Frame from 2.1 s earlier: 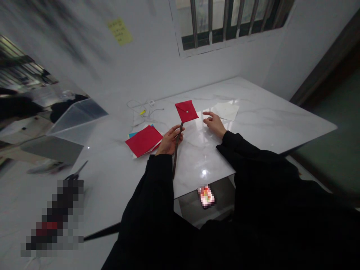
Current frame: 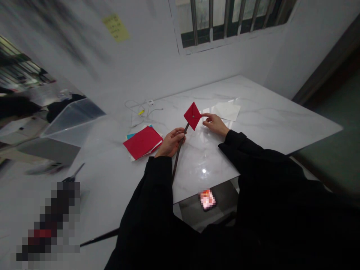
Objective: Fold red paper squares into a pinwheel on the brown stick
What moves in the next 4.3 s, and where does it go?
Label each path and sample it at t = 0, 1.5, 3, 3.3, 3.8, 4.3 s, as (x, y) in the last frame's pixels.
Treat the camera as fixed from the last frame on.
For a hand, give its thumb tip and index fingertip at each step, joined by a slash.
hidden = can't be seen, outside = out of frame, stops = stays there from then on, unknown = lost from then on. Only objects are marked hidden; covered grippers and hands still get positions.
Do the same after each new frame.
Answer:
right hand: (205, 123)/(199, 116) (200, 124)/(198, 126) (203, 125)/(202, 129) (203, 132)/(198, 132) (199, 135)/(200, 136) unknown

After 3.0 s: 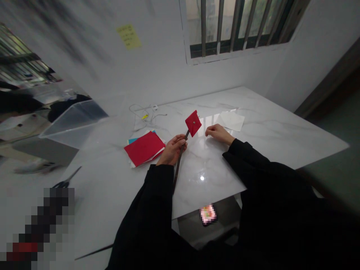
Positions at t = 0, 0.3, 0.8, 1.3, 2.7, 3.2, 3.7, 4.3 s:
right hand: (207, 133)/(206, 137) (207, 141)/(202, 140) (203, 143)/(205, 145) unknown

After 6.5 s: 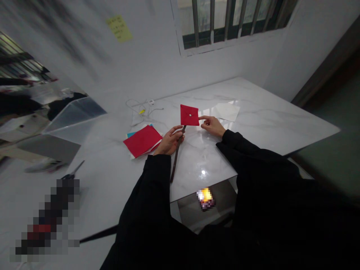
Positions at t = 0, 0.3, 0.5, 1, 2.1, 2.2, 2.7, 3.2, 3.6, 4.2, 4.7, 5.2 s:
red paper square: (190, 116) (190, 115) (189, 115) (190, 115) (188, 114) (188, 114) (189, 114) (189, 116) (189, 115) (189, 116) (179, 110) (181, 113)
small metal thumbtack: (190, 115) (190, 115) (190, 115) (190, 115) (188, 114) (189, 114) (190, 115) (189, 115) (189, 115) (190, 115) (180, 110) (182, 113)
right hand: (203, 126)/(197, 121) (203, 126)/(197, 122) (203, 125)/(197, 122) (198, 121)/(198, 124) (198, 126)/(198, 128) (202, 120)/(201, 119) (200, 145)/(192, 146) (205, 120)/(208, 112) (199, 129)/(199, 131) (200, 144)/(198, 147) (187, 139)/(189, 143) (178, 139)/(180, 146)

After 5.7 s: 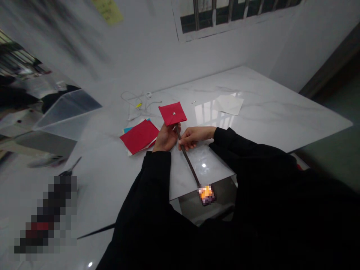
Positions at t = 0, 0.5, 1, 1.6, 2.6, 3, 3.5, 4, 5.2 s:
red paper square: (173, 114) (168, 117) (176, 120) (177, 120) (178, 120) (181, 115) (181, 117) stops
brown stick: (186, 155) (184, 156) (177, 162) (173, 163) (171, 163) (172, 160) (177, 162) (178, 162) (180, 162)
small metal thumbtack: (174, 113) (170, 117) (177, 120) (178, 120) (178, 120) (182, 115) (182, 117) (182, 117) hidden
left hand: (173, 118)/(173, 120) (170, 117)/(171, 117) (176, 121)/(176, 118) (177, 122)/(177, 117) (177, 121)/(178, 117) (176, 119)/(175, 122) (180, 116)/(177, 121) (184, 118)/(181, 122) (184, 120)/(181, 123)
right hand: (177, 145)/(180, 150) (176, 135)/(177, 139) (179, 119)/(181, 121) (180, 120)/(180, 121) (180, 120)/(182, 122) (183, 116)/(186, 118) (184, 117)/(185, 117) (183, 116)/(184, 116) (183, 120)/(183, 120)

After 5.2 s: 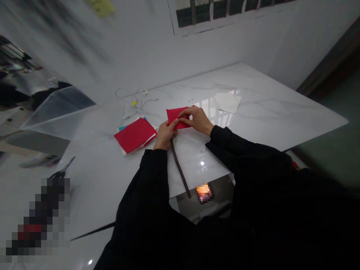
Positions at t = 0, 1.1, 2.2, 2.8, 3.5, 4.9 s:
red paper square: (178, 118) (170, 115) (169, 117) (181, 113) (183, 116) (176, 118)
left hand: (180, 119)/(177, 122) (167, 111)/(165, 123) (165, 113)/(165, 125) (180, 120)/(174, 124) (177, 118)/(174, 124) (170, 114)/(166, 124)
right hand: (180, 119)/(179, 119) (194, 117)/(191, 117) (186, 109)/(184, 112) (184, 113)/(185, 112) (181, 119)/(195, 96) (188, 114)/(186, 114)

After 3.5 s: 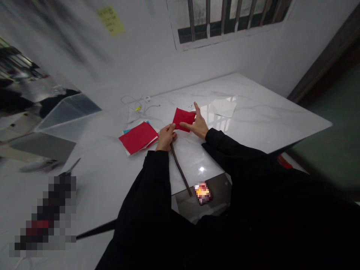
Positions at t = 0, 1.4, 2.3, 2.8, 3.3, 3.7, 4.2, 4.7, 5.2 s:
red paper square: (184, 120) (177, 122) (180, 118) (181, 119) (181, 117) (183, 117) (190, 112) (221, 107) (221, 108)
left hand: (178, 122)/(175, 127) (172, 118)/(168, 128) (179, 129)/(173, 128) (174, 118)/(171, 128) (174, 118)/(172, 127) (173, 118)/(172, 128) (167, 116)/(173, 126) (179, 126)/(181, 126) (176, 130)/(177, 128)
right hand: (182, 123)/(194, 103) (188, 119)/(186, 118) (192, 118)/(186, 110) (191, 114)/(189, 113) (192, 111)/(193, 112) (193, 109)/(192, 111) (197, 109)/(194, 109) (214, 110)/(214, 104) (187, 124)/(185, 122)

